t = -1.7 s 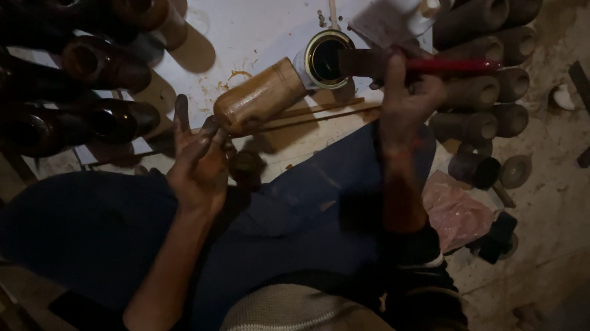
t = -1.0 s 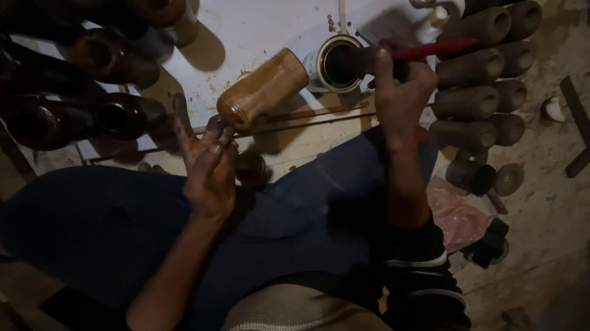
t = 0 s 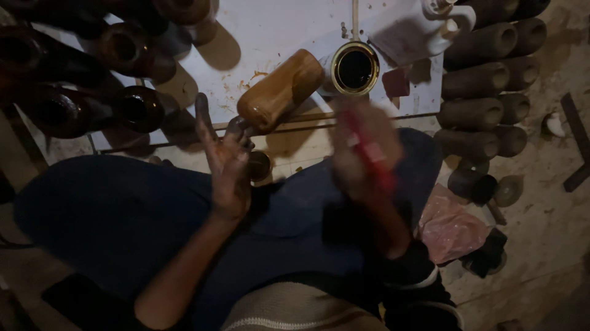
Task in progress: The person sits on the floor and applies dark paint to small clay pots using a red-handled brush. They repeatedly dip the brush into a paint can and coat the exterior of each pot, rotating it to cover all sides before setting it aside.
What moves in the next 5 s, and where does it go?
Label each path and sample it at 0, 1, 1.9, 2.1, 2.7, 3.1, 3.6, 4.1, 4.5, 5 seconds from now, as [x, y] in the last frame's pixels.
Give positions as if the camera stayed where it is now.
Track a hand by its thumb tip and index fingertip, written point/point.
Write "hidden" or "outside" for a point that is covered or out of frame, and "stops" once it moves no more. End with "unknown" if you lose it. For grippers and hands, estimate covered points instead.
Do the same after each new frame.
red-handled paintbrush: [367, 149] [379, 114] [330, 174] [331, 177] [332, 173] [366, 133] [340, 182] [428, 97] [444, 104] [397, 143]
glossy brown bottle-shaped pot: [281, 90] [283, 95] [289, 100] [284, 96] [293, 105] [291, 103] [290, 103] [281, 111] [286, 110] [283, 106]
left hand: [245, 159]/[198, 107] [244, 168]/[197, 106] [232, 153]/[199, 101] [240, 176]/[196, 111] [261, 187]/[208, 122] [252, 185]/[199, 121] [255, 189]/[208, 123] [232, 182]/[187, 125] [233, 181]/[188, 122] [227, 173]/[188, 117]
right hand: [349, 109]/[355, 102] [351, 102]/[356, 90] [300, 152]/[311, 143] [306, 151]/[314, 140] [296, 151]/[305, 136] [345, 130]/[345, 120] [327, 156]/[324, 143] [404, 93]/[401, 83] [406, 97]/[405, 85] [372, 128]/[382, 114]

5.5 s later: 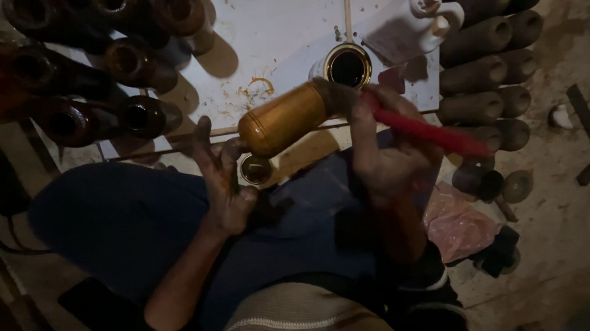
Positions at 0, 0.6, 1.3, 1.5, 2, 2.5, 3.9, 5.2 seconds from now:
red-handled paintbrush: [401, 121] [402, 162] [354, 159] [416, 114] [409, 108] [416, 68] [411, 75] [435, 58]
glossy brown bottle-shaped pot: [284, 118] [292, 126] [286, 105] [275, 103] [267, 104] [262, 113] [280, 79] [262, 110]
left hand: [252, 185]/[218, 134] [239, 182]/[194, 122] [216, 157]/[199, 109] [192, 145]/[206, 105] [183, 140]/[216, 127] [189, 150]/[221, 140] [296, 80]/[258, 14] [218, 157]/[178, 124]
right hand: [359, 104]/[368, 95] [371, 139]/[376, 128] [336, 133]/[351, 117] [395, 105]/[407, 90] [393, 95]/[401, 80] [401, 59]/[401, 60] [394, 72]/[386, 85] [429, 50]/[418, 59]

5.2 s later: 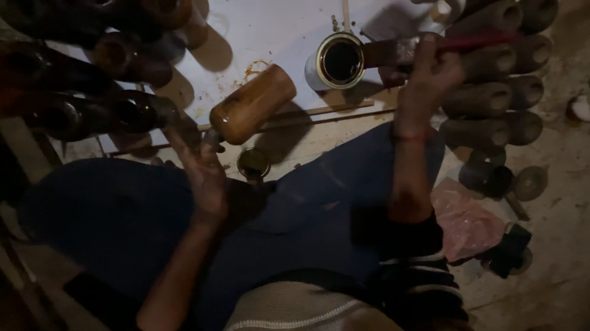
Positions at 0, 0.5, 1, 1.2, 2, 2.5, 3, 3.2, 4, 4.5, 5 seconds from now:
red-handled paintbrush: [435, 46] [352, 93] [330, 145] [348, 111] [293, 186] [327, 154] [322, 157] [370, 111] [335, 150] [343, 167] [349, 145]
glossy brown bottle-shaped pot: [253, 103] [255, 103] [249, 100] [250, 98] [249, 99] [255, 105] [255, 116] [261, 121] [249, 115] stops
left hand: [206, 151]/[169, 118] [217, 168]/[185, 119] [207, 169]/[181, 124] [193, 165]/[178, 120] [198, 166]/[181, 125] [196, 170]/[174, 126] [220, 185]/[200, 134] [206, 182]/[175, 133] [190, 176]/[169, 130] [162, 146]/[188, 124] [177, 157]/[172, 124]
right hand: [428, 38]/[417, 48] [331, 89]/[330, 79] [294, 132]/[293, 127] [326, 102]/[330, 89] [270, 182]/[274, 179] [300, 133]/[304, 121] [301, 132]/[302, 118] [347, 106]/[349, 93] [308, 132]/[316, 121] [328, 142]/[348, 138] [323, 129]/[326, 120]

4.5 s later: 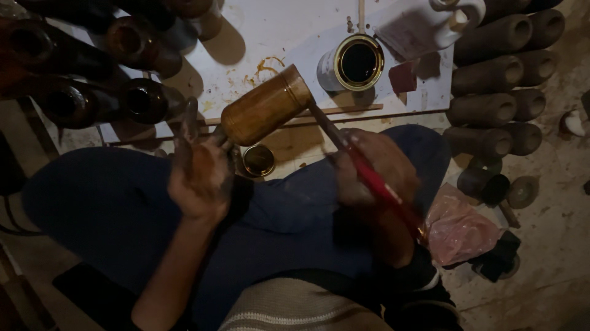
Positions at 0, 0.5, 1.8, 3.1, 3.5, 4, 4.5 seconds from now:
red-handled paintbrush: [364, 170] [368, 148] [415, 107] [289, 199] [277, 192] [278, 200] [381, 122]
glossy brown bottle-shaped pot: [265, 105] [261, 108] [273, 131] [274, 117] [275, 109] [267, 103] [269, 105]
left hand: [175, 139]/[202, 118] [188, 151]/[183, 117] [221, 180]/[187, 127] [241, 181]/[204, 119] [214, 136]/[195, 101] [162, 140]/[203, 121] [177, 133]/[204, 109]
right hand: [350, 144]/[371, 142] [342, 131]/[345, 122] [393, 98]/[388, 96] [274, 194]/[278, 180] [269, 188]/[267, 176] [266, 195]/[267, 185] [359, 109]/[361, 98]

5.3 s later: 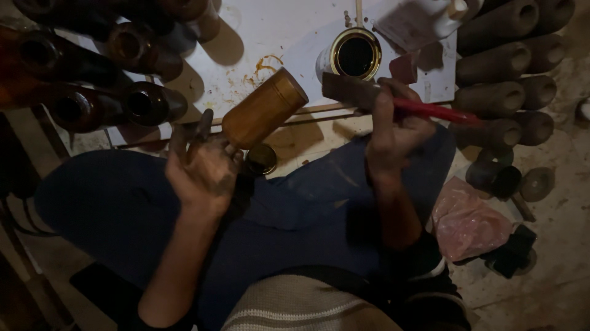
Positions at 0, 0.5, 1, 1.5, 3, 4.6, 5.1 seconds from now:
red-handled paintbrush: [401, 104] [402, 87] [400, 89] [398, 88] [403, 84] stops
glossy brown bottle-shaped pot: [265, 108] [256, 147] [256, 157] [276, 162] [204, 60] [200, 52] [200, 52]
left hand: [172, 130]/[214, 115] [174, 127]/[209, 112] [167, 130]/[209, 105] [207, 171]/[208, 147] [219, 98]/[209, 14] unknown
right hand: [385, 94]/[384, 83] [398, 81]/[389, 92] [390, 86]/[384, 90] [392, 83]/[388, 86] [395, 77]/[388, 75] [418, 73]/[400, 79] [413, 77]/[396, 81]

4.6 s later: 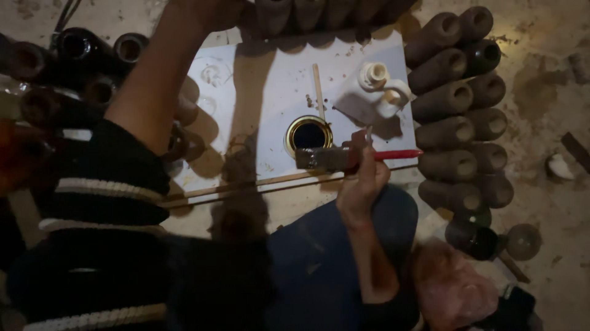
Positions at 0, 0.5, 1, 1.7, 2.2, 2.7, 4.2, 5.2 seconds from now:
red-handled paintbrush: [360, 157] [357, 157] [360, 148] [358, 112] [374, 128] [353, 125] [431, 132] [451, 142]
matte tan bottle-shaped pot: hidden hidden [198, 22] [241, 166] [242, 172] [235, 168] [255, 170] [255, 170]
open gold-rimmed paint can: [309, 138] [309, 138] [309, 138] [309, 138] [309, 138] [309, 138] [311, 142] [359, 143]
right hand: [370, 150]/[355, 155] [367, 153]/[353, 157] [373, 142]/[361, 139] [341, 110]/[344, 111] [360, 123]/[360, 116] [332, 124]/[335, 119] [453, 115]/[441, 100] [446, 120]/[436, 122]

